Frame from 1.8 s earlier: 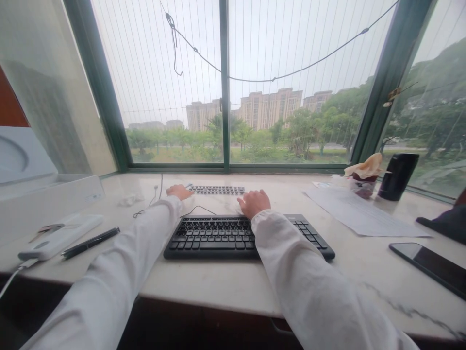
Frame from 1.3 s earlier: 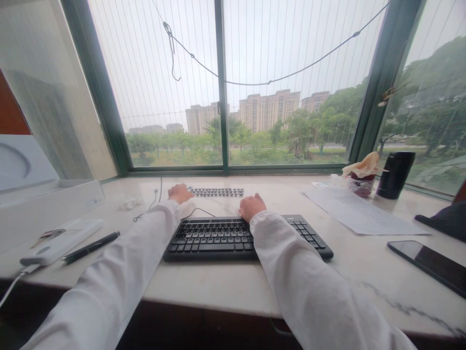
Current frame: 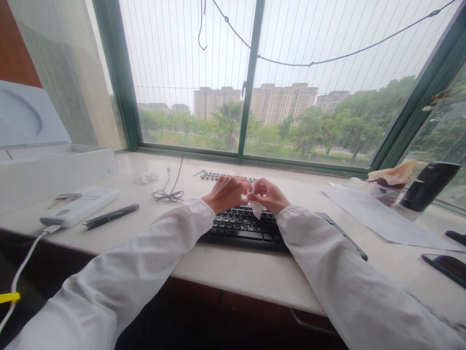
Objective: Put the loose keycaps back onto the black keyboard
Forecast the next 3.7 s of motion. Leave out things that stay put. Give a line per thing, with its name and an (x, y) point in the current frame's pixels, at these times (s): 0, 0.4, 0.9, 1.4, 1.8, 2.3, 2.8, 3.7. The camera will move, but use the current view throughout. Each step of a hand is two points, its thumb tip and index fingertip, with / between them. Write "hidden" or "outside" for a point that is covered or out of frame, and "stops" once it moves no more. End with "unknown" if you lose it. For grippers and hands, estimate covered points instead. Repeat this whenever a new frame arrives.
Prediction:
black keycap: (247, 192) (249, 191) (255, 187) (252, 180) (251, 180) (250, 181) (249, 181) (252, 178)
small white wipe: (256, 206) (257, 200) (266, 196) (261, 196) stops
left hand: (248, 197)/(250, 192) (250, 197)/(251, 189) (258, 193)/(253, 185) (255, 184)/(251, 177) (253, 184)/(251, 176) (254, 186)/(248, 181) (254, 184)/(245, 183) (255, 182)/(250, 190)
right hand: (247, 196)/(254, 190) (251, 186)/(254, 186) (255, 177)/(249, 188) (254, 179)/(245, 185) (254, 179)/(248, 183) (254, 180)/(252, 186) (255, 179)/(251, 190) (257, 177)/(250, 182)

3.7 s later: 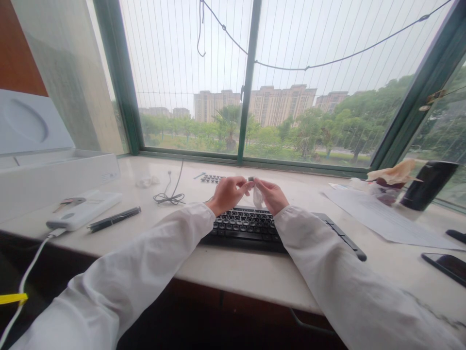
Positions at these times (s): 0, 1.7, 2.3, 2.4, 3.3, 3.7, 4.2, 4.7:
black keycap: (250, 180) (248, 183) (236, 182) (239, 184) (243, 189) (242, 191) (242, 197) (207, 213)
left hand: (254, 184)/(248, 192) (251, 184)/(245, 184) (238, 185)/(233, 184) (240, 188)/(236, 185) (244, 189)/(241, 190) (242, 190)/(240, 194) (242, 199)/(240, 196) (205, 215)/(206, 210)

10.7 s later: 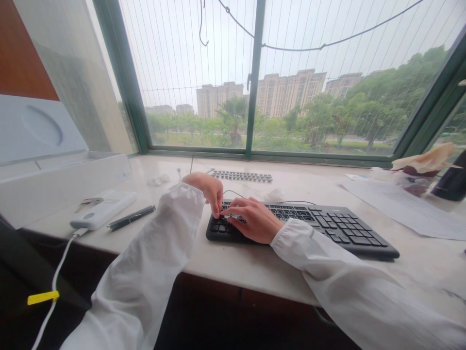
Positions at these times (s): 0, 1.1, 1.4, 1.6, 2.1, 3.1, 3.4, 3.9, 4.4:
left hand: (218, 219)/(218, 211) (219, 219)/(218, 210) (219, 219)/(217, 211) (218, 218)/(217, 211) (219, 217)/(216, 213) (217, 217)/(215, 207) (215, 217)/(213, 203) (213, 216)/(215, 198) (213, 214)/(212, 198)
right hand: (230, 219)/(220, 216) (230, 220)/(220, 217) (230, 220)/(220, 217) (230, 220)/(220, 216) (230, 219)/(221, 216) (229, 220)/(221, 219) (228, 221)/(222, 221) (228, 219)/(226, 223) (228, 220)/(226, 225)

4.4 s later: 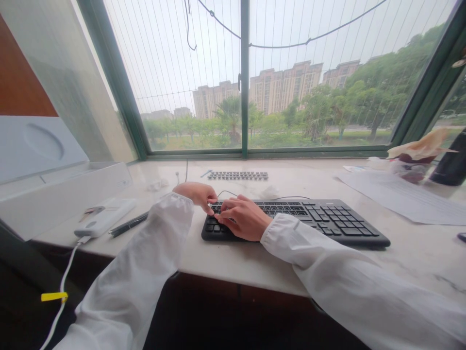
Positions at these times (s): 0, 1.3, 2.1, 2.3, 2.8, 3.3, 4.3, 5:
left hand: (209, 214)/(207, 199) (211, 215)/(205, 200) (214, 213)/(201, 197) (216, 211)/(202, 196) (214, 217)/(203, 199) (211, 215)/(200, 198) (211, 190)/(207, 190) (206, 177)/(208, 174)
right hand: (222, 220)/(221, 224) (223, 220)/(224, 226) (228, 208)/(225, 212) (231, 205)/(231, 210) (226, 215)/(222, 216) (220, 218)/(222, 220) (269, 182)/(273, 187) (266, 185)/(269, 191)

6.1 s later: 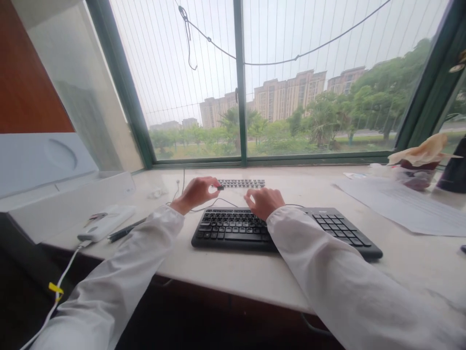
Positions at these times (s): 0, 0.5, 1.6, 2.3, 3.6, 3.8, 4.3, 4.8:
black keycap: (221, 188) (211, 208) (206, 219) stops
left hand: (218, 191)/(219, 188) (207, 212)/(210, 208) (201, 221)/(204, 218) (202, 221)/(204, 217) (202, 221)/(203, 218) (201, 222)/(203, 218) (202, 221)/(204, 219) (205, 219)/(201, 212)
right hand: (246, 196)/(249, 199) (220, 212)/(219, 207) (213, 222)/(208, 217) (212, 223)/(206, 220) (213, 223)/(207, 220) (213, 223)/(207, 220) (212, 224)/(208, 223) (211, 224)/(211, 226)

